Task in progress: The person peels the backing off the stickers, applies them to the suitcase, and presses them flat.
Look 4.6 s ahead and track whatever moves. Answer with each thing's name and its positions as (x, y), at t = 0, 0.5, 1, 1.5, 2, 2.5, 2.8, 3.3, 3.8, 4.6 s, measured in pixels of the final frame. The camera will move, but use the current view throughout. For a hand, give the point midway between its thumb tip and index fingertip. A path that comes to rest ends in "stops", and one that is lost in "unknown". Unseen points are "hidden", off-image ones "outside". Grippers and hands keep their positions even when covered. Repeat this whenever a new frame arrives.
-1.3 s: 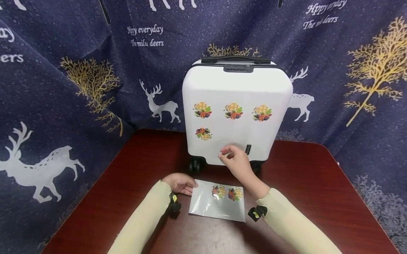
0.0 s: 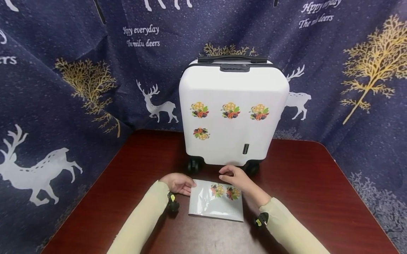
left hand: (195, 188) (196, 188) (195, 188) (195, 187) (204, 189) stops
right hand: (219, 176) (218, 183) (212, 186) stops

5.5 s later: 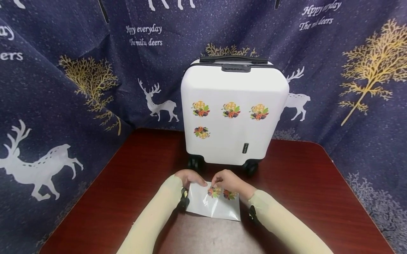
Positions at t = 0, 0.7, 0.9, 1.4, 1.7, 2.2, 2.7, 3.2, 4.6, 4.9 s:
colorful fruit sticker: (214, 192) (216, 192) (215, 192) (216, 192) (216, 191) (217, 191) (219, 190) (219, 185) (215, 164) (217, 158)
right hand: (213, 187) (214, 188) (214, 188) (215, 187) (215, 187) (216, 187) (219, 185) (221, 181) (222, 164) (224, 159)

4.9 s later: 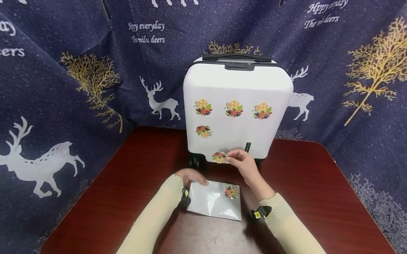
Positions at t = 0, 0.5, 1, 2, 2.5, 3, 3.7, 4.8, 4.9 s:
colorful fruit sticker: (219, 157) (224, 149) (228, 143) (229, 136) stops
right hand: (226, 158) (230, 148) (234, 142) (236, 135) stops

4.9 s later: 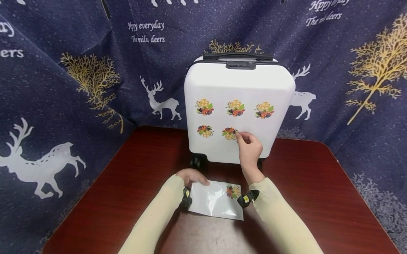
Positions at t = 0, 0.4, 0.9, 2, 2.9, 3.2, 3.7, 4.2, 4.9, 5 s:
left hand: (209, 187) (208, 186) (208, 187) (208, 187) (209, 187) (208, 188) (208, 188) (210, 189) (226, 186) (226, 186)
right hand: (237, 133) (237, 134) (237, 135) (237, 153) (232, 182) (233, 184) stops

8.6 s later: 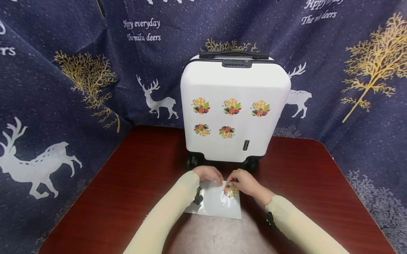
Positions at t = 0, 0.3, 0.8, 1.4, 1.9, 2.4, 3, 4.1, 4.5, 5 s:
colorful fruit sticker: (231, 190) (231, 190) (231, 190) (231, 191) (231, 191) (231, 191) (233, 190) (239, 188) (240, 183) (242, 172)
right hand: (229, 185) (229, 185) (229, 185) (230, 186) (230, 186) (232, 186) (234, 186) (241, 183) (244, 180) (248, 170)

